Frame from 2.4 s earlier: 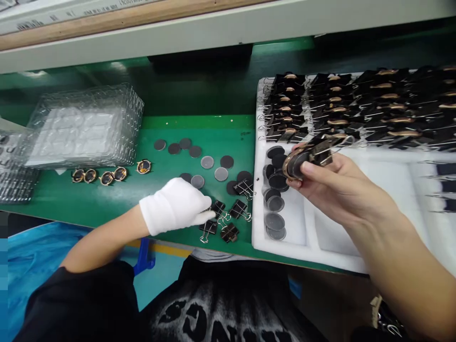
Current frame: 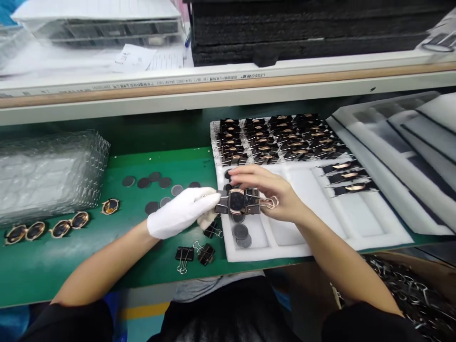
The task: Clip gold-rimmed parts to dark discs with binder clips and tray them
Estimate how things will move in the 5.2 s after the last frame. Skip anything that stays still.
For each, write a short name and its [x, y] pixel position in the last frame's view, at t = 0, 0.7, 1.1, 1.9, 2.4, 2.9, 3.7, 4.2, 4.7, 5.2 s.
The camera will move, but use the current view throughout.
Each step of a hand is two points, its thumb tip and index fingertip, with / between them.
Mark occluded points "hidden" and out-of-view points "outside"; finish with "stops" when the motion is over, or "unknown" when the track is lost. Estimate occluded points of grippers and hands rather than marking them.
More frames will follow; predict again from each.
gold-rimmed part with dark discs: [237, 201] [316, 212] [368, 199] [362, 199] stops
gold-rimmed part: [110, 206] [110, 206] [110, 206] [110, 206] [110, 206] [123, 212] [219, 180] [225, 192] [216, 208] [227, 204]
pair of dark discs: hidden hidden hidden hidden [240, 233] [242, 222] [221, 182] [229, 194] [217, 210] [226, 207]
black binder clip: [252, 200] [335, 213] [386, 198] [375, 198] stops
black binder clip: [223, 202] [307, 214] [353, 200] [347, 202] stops
black binder clip: hidden hidden hidden [190, 218] [190, 218] [190, 218] [190, 218] [210, 198] [212, 196] [214, 194]
left hand: [224, 194]/[213, 216] [223, 229]/[230, 207] [206, 209]/[210, 199] [185, 268]/[185, 239] [154, 222]/[148, 210] [130, 216]/[125, 201] [217, 173]/[227, 181] [213, 205]/[209, 194] unknown
right hand: [245, 194]/[235, 181] [323, 218]/[308, 206] [375, 200]/[364, 197] [278, 235]/[268, 229] [251, 245]/[238, 237] [255, 229]/[238, 221] [235, 195]/[216, 187] [228, 191]/[226, 187] [217, 212]/[214, 205] [227, 214]/[222, 204]

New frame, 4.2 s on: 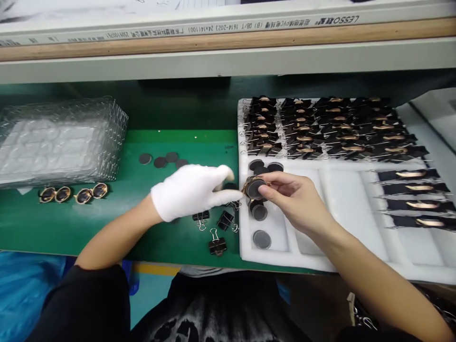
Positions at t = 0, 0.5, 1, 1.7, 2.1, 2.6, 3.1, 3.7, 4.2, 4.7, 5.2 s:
gold-rimmed part: [254, 187] [242, 206] [257, 204] [273, 187] [272, 180] [266, 183] [270, 184] [282, 178] [262, 221] [263, 220] [269, 225]
pair of dark discs: [256, 189] [242, 207] [255, 207] [273, 187] [272, 180] [267, 184] [271, 185] [283, 179] [261, 223] [262, 221] [268, 226]
black binder clip: [230, 188] [233, 186] [235, 185] [240, 184] [250, 188] [249, 187] [254, 189] [275, 189] [249, 230] [240, 226] [259, 214]
black binder clip: [201, 215] [201, 215] [201, 215] [201, 215] [201, 215] [201, 215] [201, 215] [205, 214] [242, 201] [228, 199] [232, 197]
right hand: [257, 187]/[254, 180] [243, 210]/[238, 201] [256, 215]/[251, 203] [276, 182]/[269, 178] [276, 175]/[270, 173] [270, 179]/[264, 176] [271, 184]/[266, 179] [283, 168]/[274, 171] [256, 227]/[244, 223] [260, 234]/[246, 217] [269, 241]/[246, 220]

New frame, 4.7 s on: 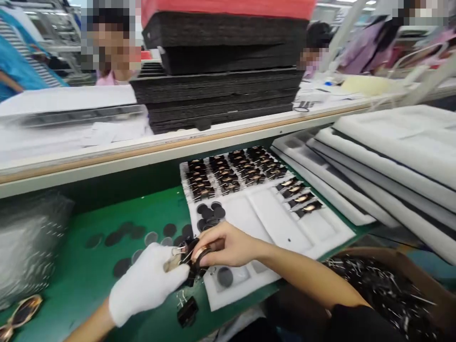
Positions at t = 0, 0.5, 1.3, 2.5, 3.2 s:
gold-rimmed part: [202, 256] [207, 259] [212, 231] [221, 251] [309, 241]
pair of dark discs: [203, 258] [209, 261] [213, 231] hidden [309, 245]
black binder clip: [195, 273] [207, 254] [222, 231] hidden [334, 242]
black binder clip: [188, 251] [192, 247] [189, 246] [207, 253] [298, 246]
left hand: [182, 267]/[167, 273] [188, 263]/[171, 276] [181, 259]/[163, 286] [205, 238]/[202, 286] [240, 274]/[240, 261]
right hand: [200, 270]/[192, 261] [206, 272]/[196, 263] [204, 243]/[202, 233] [224, 252]/[221, 261] [319, 252]/[308, 241]

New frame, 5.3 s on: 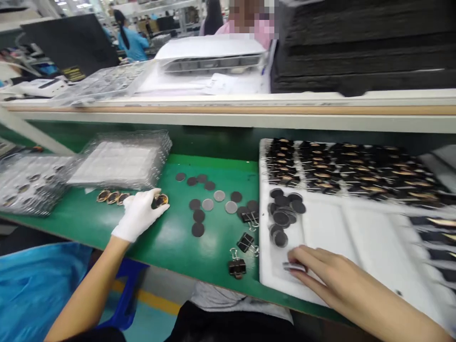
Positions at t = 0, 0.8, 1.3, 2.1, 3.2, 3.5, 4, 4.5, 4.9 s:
gold-rimmed part: [161, 200] [292, 198] [294, 201] [282, 213] [292, 193] [290, 191] [287, 187] [291, 195] [284, 201]
pair of dark discs: hidden [298, 196] [298, 201] [284, 214] [295, 193] [292, 191] [289, 187] [294, 196] [286, 201]
black binder clip: [249, 218] [249, 218] [251, 219] [270, 207] [275, 199] [271, 196] [271, 195] [290, 213] [288, 216]
black binder clip: [245, 242] [245, 242] [245, 242] [245, 242] [245, 242] [245, 242] [245, 242] [254, 244] [255, 225]
left hand: [165, 203]/[157, 191] [268, 204]/[270, 181] [251, 223]/[241, 211] [264, 200]/[247, 207] [266, 206]/[248, 210] [265, 205]/[248, 211] [267, 201]/[253, 213] [261, 245]/[241, 236] [257, 227]/[246, 221]

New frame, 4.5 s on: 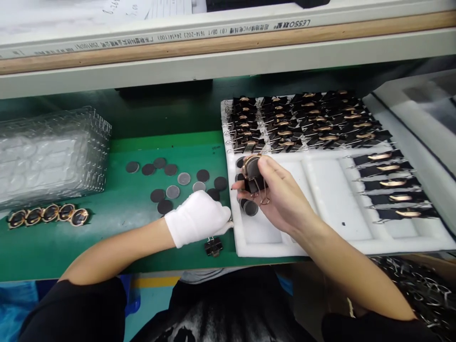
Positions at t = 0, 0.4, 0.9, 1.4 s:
gold-rimmed part: [252, 167] [245, 175] [237, 196] [234, 212]
pair of dark discs: [254, 168] [247, 176] [238, 198] [235, 214]
black binder clip: [255, 184] [253, 189] [245, 210] [249, 206]
black binder clip: [227, 221] [226, 202] [213, 175] [223, 197]
left hand: [233, 223]/[212, 219] [226, 205]/[215, 201] [203, 155]/[197, 176] [219, 201]/[192, 200]
right hand: [256, 155]/[248, 164] [254, 159]/[238, 174] [234, 193]/[229, 188] [232, 216]/[225, 207]

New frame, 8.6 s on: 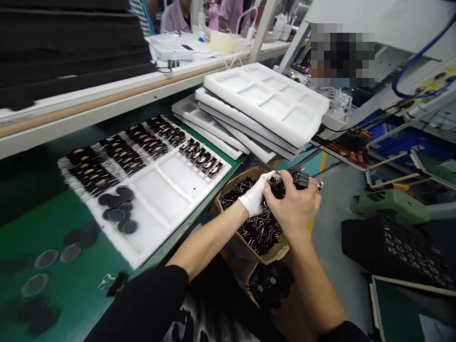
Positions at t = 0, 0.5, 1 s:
handful of black binder clips: [291, 183] [113, 189] [46, 257]
left hand: [272, 171]/[284, 173] [80, 186]/[108, 170] unknown
right hand: [267, 182]/[279, 172] [76, 216]/[88, 179] [18, 288]/[22, 259]

